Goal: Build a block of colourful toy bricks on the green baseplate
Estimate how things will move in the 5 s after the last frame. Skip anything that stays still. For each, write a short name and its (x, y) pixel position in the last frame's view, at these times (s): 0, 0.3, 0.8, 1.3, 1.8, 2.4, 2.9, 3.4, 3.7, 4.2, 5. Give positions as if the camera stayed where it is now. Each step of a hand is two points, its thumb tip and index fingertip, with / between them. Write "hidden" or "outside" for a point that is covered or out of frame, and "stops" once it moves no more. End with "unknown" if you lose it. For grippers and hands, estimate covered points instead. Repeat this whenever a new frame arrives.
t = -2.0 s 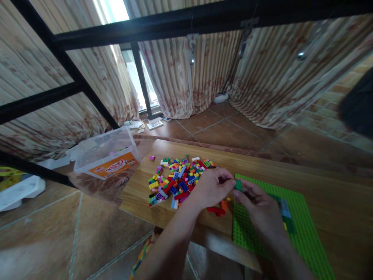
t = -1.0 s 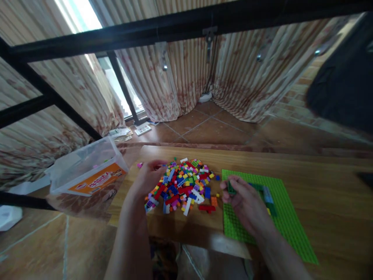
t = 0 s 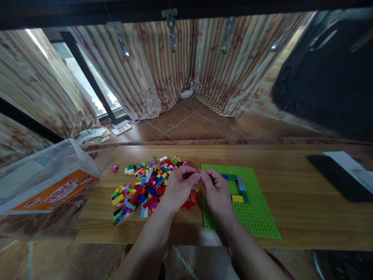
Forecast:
dark green brick: hidden hidden (200, 185) hidden hidden hidden hidden hidden (204, 182) (208, 177) (206, 177)
small lilac brick: (198, 175) (197, 176) (185, 170) (193, 175) (197, 175) (201, 176) (182, 168) (177, 169) (153, 157) hidden hidden
left hand: (203, 175)/(200, 176) (201, 175)/(199, 175) (190, 171)/(189, 168) (194, 177)/(196, 174) (198, 181)/(203, 178) (200, 179)/(203, 177) (184, 169)/(186, 164) (178, 165)/(178, 162) (161, 159)/(158, 157) (171, 170)/(176, 171) (125, 175)/(131, 167)
right hand: (201, 171)/(198, 176) (200, 171)/(197, 176) (190, 178)/(187, 183) (198, 171)/(193, 180) (201, 171)/(198, 179) (204, 170)/(203, 177) (184, 186)/(179, 180) (184, 186)/(182, 181) (198, 179)/(193, 172) (202, 180)/(200, 168) (198, 178)/(201, 168)

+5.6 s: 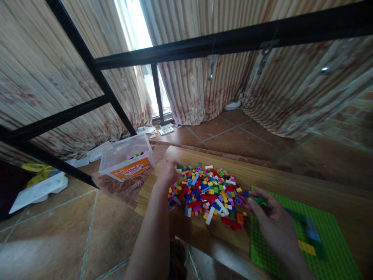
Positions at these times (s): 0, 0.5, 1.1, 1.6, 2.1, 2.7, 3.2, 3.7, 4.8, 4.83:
dark green brick: (259, 200) (258, 198) (263, 205) hidden hidden hidden hidden hidden (262, 210) (263, 209)
small white brick with green piece: hidden (190, 171) (249, 191) (244, 190) (246, 191) (245, 197) (246, 193) (245, 198) stops
left hand: (176, 172)/(178, 165) (196, 176)/(198, 169) (244, 196)/(247, 192) (245, 198)/(246, 198) (249, 201)/(249, 197) (243, 203)/(244, 191) (248, 200)/(244, 202) (244, 202)/(243, 205) (242, 201)/(240, 193) (241, 199)/(239, 192)
right hand: (249, 197)/(252, 190) (252, 196)/(250, 189) (248, 193)/(244, 197) (249, 194)/(245, 199) (250, 194)/(245, 197) (247, 194)/(243, 201) (249, 194)/(244, 193) (251, 194)/(245, 198) stops

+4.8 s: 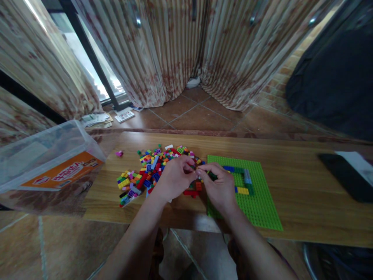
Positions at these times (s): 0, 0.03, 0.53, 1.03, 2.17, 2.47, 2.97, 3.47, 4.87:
dark green brick: (212, 176) (213, 175) (227, 170) (212, 172) hidden hidden hidden hidden hidden
left hand: (197, 173)/(195, 167) (197, 172)/(195, 166) (182, 164)/(187, 166) (174, 156)/(179, 158) (172, 140)/(178, 140) (117, 139)/(121, 137) (60, 144)/(62, 145) (41, 152)/(42, 152) (189, 165)/(188, 157)
right hand: (200, 170)/(197, 171) (201, 169)/(198, 170) (215, 165)/(212, 165) (205, 169)/(202, 166) unknown

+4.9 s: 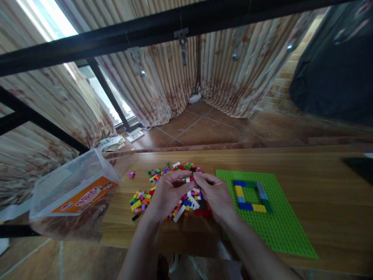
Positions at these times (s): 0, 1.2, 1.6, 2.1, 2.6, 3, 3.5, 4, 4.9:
dark green brick: hidden hidden (201, 188) (203, 187) (204, 186) (207, 184) (200, 190) (199, 191) (201, 183)
small white and pale blue brick: (189, 180) (188, 181) (184, 181) (186, 181) (185, 181) (180, 178) hidden hidden hidden
left hand: (197, 184)/(195, 175) (191, 187)/(192, 175) (185, 184)/(188, 175) (188, 182)/(191, 175) (190, 183)/(193, 175) (183, 179)/(186, 174) (179, 178)/(182, 171) (177, 178)/(180, 172) (178, 183)/(183, 176)
right hand: (194, 175)/(191, 177) (192, 175)/(189, 183) (190, 184)/(186, 182) (188, 184)/(185, 180) (188, 183)/(187, 179) (191, 181)/(189, 178) (187, 187)/(183, 186) (189, 187)/(185, 188) (202, 182)/(195, 168)

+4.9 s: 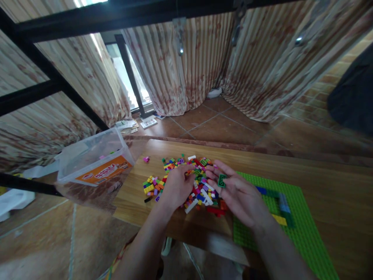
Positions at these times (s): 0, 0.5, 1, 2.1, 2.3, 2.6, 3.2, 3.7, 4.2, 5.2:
dark green brick: (221, 180) (211, 179) (213, 180) (212, 181) (212, 180) (212, 179) (263, 172) (287, 194) (273, 199) (263, 197)
yellow brick: (149, 188) (149, 188) hidden (153, 177) (157, 174) (171, 177) (216, 192) hidden hidden (248, 195)
left hand: (194, 175)/(200, 169) (143, 187)/(147, 182) (148, 196)/(147, 186) (154, 186)/(156, 178) (161, 183)/(163, 176) (173, 182)/(176, 177) (221, 192)/(225, 189) (268, 201)/(260, 209) (280, 201)/(271, 213) (257, 198)/(255, 193)
right hand: (223, 179)/(216, 163) (214, 183)/(210, 166) (214, 185)/(211, 168) (212, 186)/(208, 171) (212, 186)/(208, 171) (212, 184)/(208, 171) (267, 173)/(262, 167) (284, 199)/(279, 183) (275, 205)/(269, 195) (272, 202)/(266, 195)

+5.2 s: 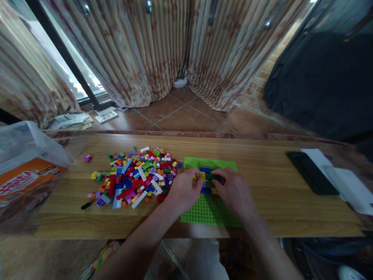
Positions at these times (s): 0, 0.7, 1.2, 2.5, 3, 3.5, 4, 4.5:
left hand: (201, 180)/(202, 175) (201, 180)/(201, 174) (201, 180)/(202, 174) (199, 180)/(202, 174) (199, 182)/(201, 174) (205, 193)/(202, 176) (206, 187)/(202, 176) (203, 184)/(199, 175)
right hand: (215, 180)/(211, 175) (213, 179)/(211, 175) (211, 179)/(211, 177) (211, 179)/(207, 177) (211, 180)/(207, 179) (211, 179)/(207, 179) (209, 182)/(207, 181) (208, 182)/(207, 183)

